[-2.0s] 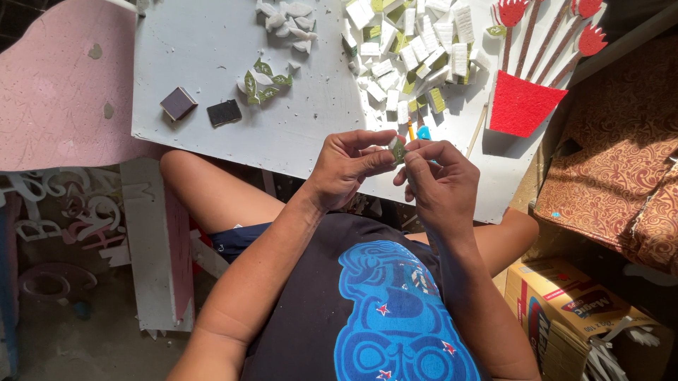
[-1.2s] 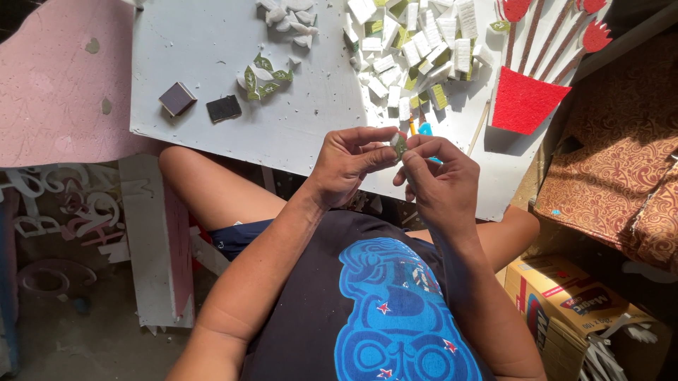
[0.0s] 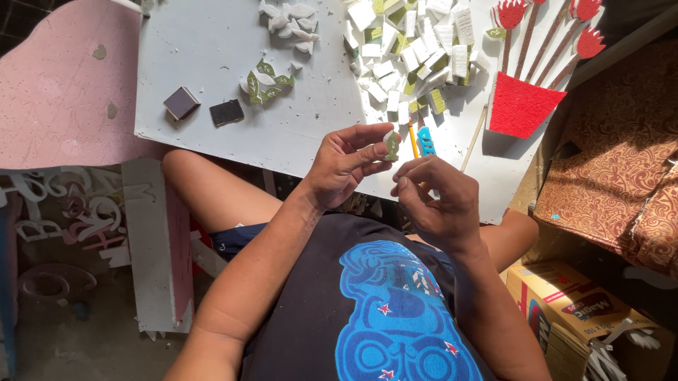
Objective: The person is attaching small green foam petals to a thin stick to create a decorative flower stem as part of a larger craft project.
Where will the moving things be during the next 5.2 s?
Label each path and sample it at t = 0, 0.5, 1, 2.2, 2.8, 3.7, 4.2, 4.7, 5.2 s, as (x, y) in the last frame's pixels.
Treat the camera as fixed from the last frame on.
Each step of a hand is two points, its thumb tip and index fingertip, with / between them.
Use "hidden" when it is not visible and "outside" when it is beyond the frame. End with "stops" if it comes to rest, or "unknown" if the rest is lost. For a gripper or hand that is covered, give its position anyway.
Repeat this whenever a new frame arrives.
green and white carved foam leaf: (391, 146) (394, 151) (391, 146) (385, 141) (388, 141) (393, 135) stops
long thin metal blade: hidden hidden (421, 211) (414, 212) (413, 211) (414, 207) (421, 197) (435, 190) (425, 207)
left hand: (382, 146)/(388, 125) (382, 152)/(390, 129) (384, 152)/(385, 130) (380, 149)/(384, 121) (384, 151)/(387, 122) (389, 145)/(394, 115) (387, 136)/(391, 104) stops
right hand: (401, 179)/(402, 190) (433, 156)/(425, 164) (416, 158)/(413, 165) (400, 149)/(396, 157) (396, 147)/(392, 156) (401, 140)/(397, 150) (414, 135)/(409, 144) (442, 130)/(433, 135) (414, 147)/(410, 152)

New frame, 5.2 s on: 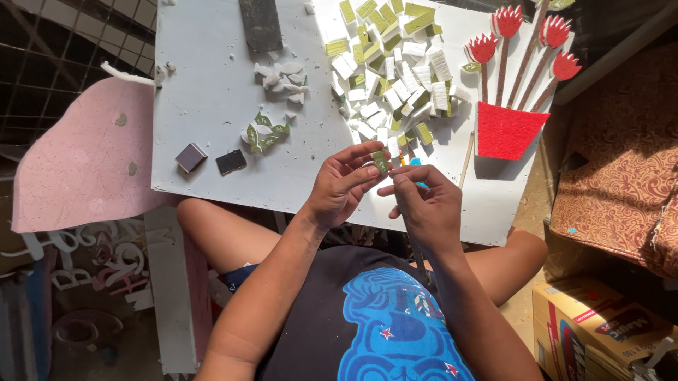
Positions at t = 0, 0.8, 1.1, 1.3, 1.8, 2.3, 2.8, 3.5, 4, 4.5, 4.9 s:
green and white carved foam leaf: (380, 163) (382, 170) (384, 174) stops
left hand: (373, 169)/(378, 143) (373, 172)/(382, 150) (374, 176)/(385, 154) (374, 176)/(385, 155) (376, 179)/(386, 157) stops

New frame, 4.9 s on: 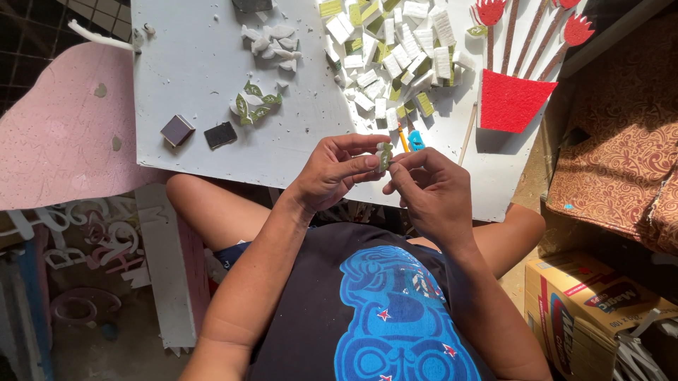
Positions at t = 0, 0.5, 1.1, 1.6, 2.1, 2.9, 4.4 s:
right hand: (393, 168)/(390, 170) (390, 169)/(389, 169) (391, 165)/(389, 166) (403, 163)/(399, 166) (406, 153)/(401, 158) (394, 165)/(391, 171) (388, 165)/(387, 165)

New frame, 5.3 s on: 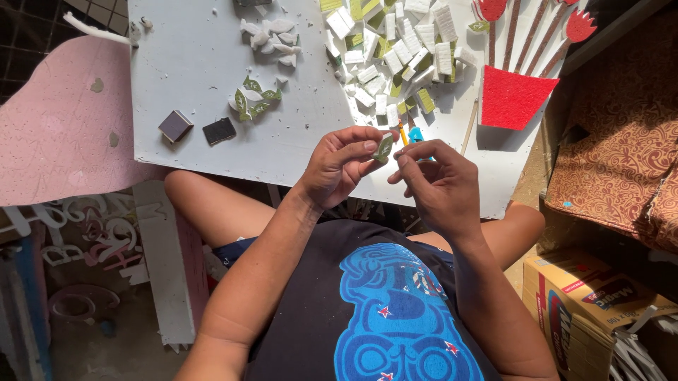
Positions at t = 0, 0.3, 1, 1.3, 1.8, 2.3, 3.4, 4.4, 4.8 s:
green and white carved foam leaf: (383, 148) (386, 150) (385, 150) (385, 150) (384, 150) (386, 152) (386, 153) (371, 138) (353, 122)
long thin metal blade: hidden hidden hidden hidden hidden hidden hidden (417, 212) (397, 194)
left hand: (371, 144)/(380, 133) (376, 145)/(381, 134) (373, 146)/(381, 137) (375, 147)/(381, 137) (375, 146)/(382, 136) (377, 149)/(385, 139) (376, 150)/(386, 140) (360, 133)/(367, 121) (360, 133)/(354, 111)
right hand: (401, 160)/(398, 162) (399, 154)/(395, 156) (394, 155)/(392, 155) (392, 155)/(391, 157) (392, 154)/(390, 155) (393, 157)/(390, 161) (394, 160)/(391, 164) (377, 165)/(378, 170) (372, 164)/(375, 169)

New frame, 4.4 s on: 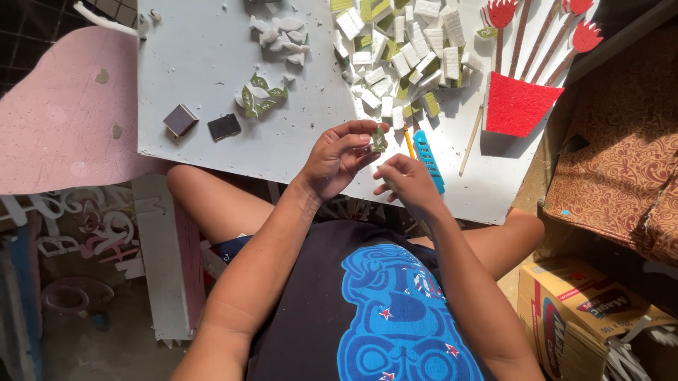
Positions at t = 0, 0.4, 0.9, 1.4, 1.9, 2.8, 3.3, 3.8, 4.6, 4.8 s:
green and white carved foam leaf: (378, 141) (357, 123) (331, 106) (278, 88) (255, 87) (260, 90) stops
long thin metal blade: (417, 215) (398, 196) (397, 192) (398, 190) (401, 193) (398, 190) (406, 194) (418, 190) (400, 164) hidden
green and white plain foam leaf: hidden hidden hidden hidden hidden (338, 106) (354, 120) (362, 114) (368, 115) (369, 115)
left hand: (366, 135)/(373, 123) (365, 134)/(359, 112) (339, 122)/(332, 98) (291, 103)/(283, 81) (271, 96)/(266, 77) (333, 109)/(334, 97) (349, 122)/(346, 115) (359, 113)/(355, 112) (363, 112)/(365, 111) (365, 113)/(367, 111)
right hand: (380, 167)/(381, 172) (374, 166)/(377, 171) (374, 164)/(378, 171) (373, 165)/(376, 170) (374, 167)/(375, 172) (377, 166)/(378, 171) (385, 163)/(386, 164) (401, 145)/(401, 149) (374, 116)/(374, 120) (376, 116)/(374, 119)

